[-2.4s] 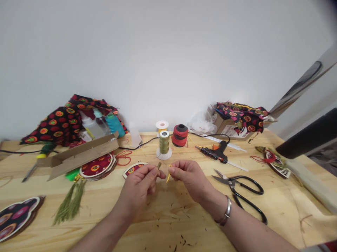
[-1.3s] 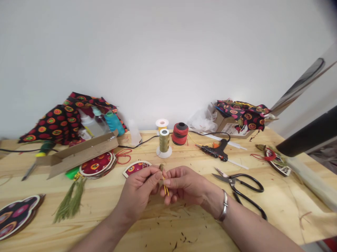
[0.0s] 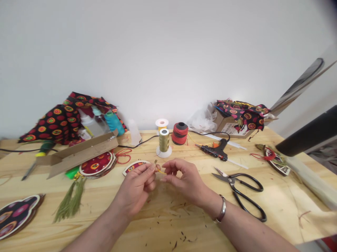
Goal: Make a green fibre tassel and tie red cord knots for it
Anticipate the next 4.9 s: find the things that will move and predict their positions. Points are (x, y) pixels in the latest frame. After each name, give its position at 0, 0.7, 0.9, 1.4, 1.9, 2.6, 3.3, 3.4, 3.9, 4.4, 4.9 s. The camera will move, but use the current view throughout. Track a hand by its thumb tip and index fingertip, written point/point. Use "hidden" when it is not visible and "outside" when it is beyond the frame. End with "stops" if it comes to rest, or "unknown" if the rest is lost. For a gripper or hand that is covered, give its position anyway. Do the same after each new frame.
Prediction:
green fibre tassel with yellow cord: (156, 166) (157, 165) (157, 165) (157, 165) (157, 165) (158, 165) (161, 167) (162, 167) (166, 171) (164, 174) (163, 176)
left hand: (158, 165)/(157, 171) (158, 165)/(159, 169) (157, 166)/(159, 168) (156, 167)/(158, 169) (157, 167)/(158, 172) (158, 167)/(159, 172) (161, 167)/(162, 175) (161, 168)/(163, 177) (164, 176)/(165, 182) (165, 178)/(163, 190) (165, 177)/(162, 190)
right hand: (163, 178)/(162, 169) (167, 173)/(165, 176) (167, 172)/(166, 175) (166, 172)/(162, 169) (165, 174)/(160, 173) (172, 172)/(167, 175) (168, 172)/(169, 176) (168, 173)/(169, 176) (168, 174)/(170, 180) (168, 174)/(170, 178) (166, 176)/(169, 181)

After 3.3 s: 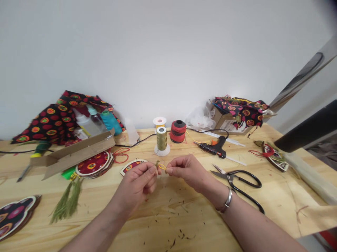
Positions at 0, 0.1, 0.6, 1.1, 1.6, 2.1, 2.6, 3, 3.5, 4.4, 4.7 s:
green fibre tassel with yellow cord: (158, 166) (159, 166) (163, 170) (161, 173) (161, 175) (160, 176) (160, 176) (162, 174) (160, 174) (163, 172) (164, 171)
left hand: (158, 166)/(159, 174) (158, 167)/(160, 176) (161, 174)/(163, 181) (162, 176)/(160, 189) (162, 176)/(159, 188) (162, 178)/(159, 191) (161, 178)/(158, 190) (162, 175)/(155, 188) (158, 166)/(158, 176) (160, 176)/(163, 174) (163, 169)/(161, 174)
right hand: (166, 171)/(167, 174) (165, 172)/(166, 175) (165, 172)/(167, 179) (165, 173)/(168, 177) (163, 174)/(166, 179) (163, 176)/(161, 178) (164, 174)/(162, 178) (165, 172)/(165, 176) (165, 168)/(170, 176) stops

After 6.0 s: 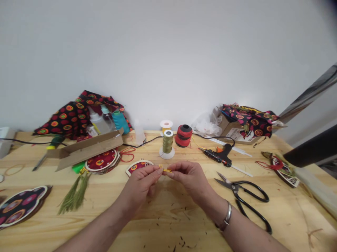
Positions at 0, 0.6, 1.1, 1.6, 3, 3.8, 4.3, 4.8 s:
green fibre tassel with yellow cord: (165, 172) (166, 174) (170, 179) (171, 181) (171, 174) stops
left hand: (163, 168)/(163, 175) (169, 177)/(172, 184) (170, 184)/(174, 192) (170, 185)/(176, 195) (169, 181)/(177, 179) (166, 177)/(171, 178) (168, 179)/(173, 181) (168, 181)/(175, 179)
right hand: (167, 174)/(168, 171) (166, 179)/(170, 174) (171, 185)/(171, 177) (173, 186)/(172, 178) (170, 177)/(173, 175) (171, 175)/(170, 174) (169, 177)/(171, 176) (168, 178)/(171, 176)

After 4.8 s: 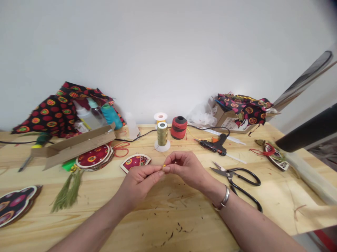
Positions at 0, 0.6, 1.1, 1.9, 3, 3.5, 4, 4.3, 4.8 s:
left hand: (163, 173)/(170, 171) (163, 175)/(170, 170) (163, 172)/(168, 167) (161, 168)/(165, 166) (161, 169)/(162, 175) (162, 168)/(166, 170) (157, 164)/(163, 165) (159, 164)/(162, 169) (159, 166)/(164, 167)
right hand: (162, 170)/(166, 168) (164, 168)/(166, 167) (163, 167)/(167, 168) (164, 166)/(164, 165) (167, 166)/(162, 170) (169, 165)/(164, 167) (173, 158)/(169, 162) (173, 156)/(170, 159) (164, 163)/(162, 167)

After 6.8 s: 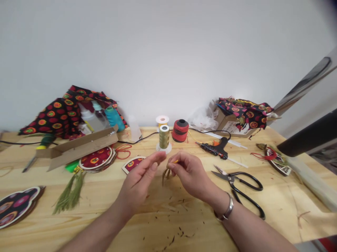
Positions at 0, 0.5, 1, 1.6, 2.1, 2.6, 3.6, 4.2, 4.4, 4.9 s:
green fibre tassel with yellow cord: (167, 172) (164, 170) (165, 170) (166, 171) (152, 162) (99, 147) (92, 146) (163, 163) (163, 166) (170, 169)
left hand: (158, 165)/(162, 154) (164, 167)/(172, 168) (166, 170)/(167, 179) (166, 172)/(170, 177) (152, 167)/(157, 170) (108, 150)/(111, 152) (101, 147)/(104, 146) (166, 161)/(171, 162) (167, 164)/(173, 165) (172, 169)/(174, 179)
right hand: (170, 164)/(170, 168) (168, 168)/(168, 172) (167, 167)/(170, 172) (169, 165)/(172, 172) (163, 176)/(156, 150) (138, 149)/(138, 153) unknown

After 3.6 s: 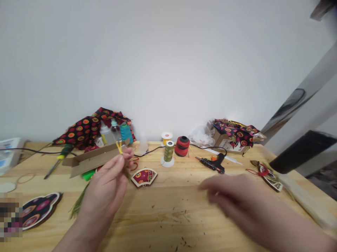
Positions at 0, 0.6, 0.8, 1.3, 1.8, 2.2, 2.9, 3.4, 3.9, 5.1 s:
green fibre tassel with yellow cord: (122, 155) (170, 173) (170, 175) (175, 179) (165, 184) (158, 176) (158, 176) (158, 174) (159, 175) (161, 178)
left hand: (127, 157)/(130, 156) (173, 171)/(177, 172) (173, 174)/(178, 175) (177, 179)/(178, 188) (170, 174)/(174, 172) (157, 168)/(162, 165) (159, 167)/(163, 164) (161, 166)/(164, 165) stops

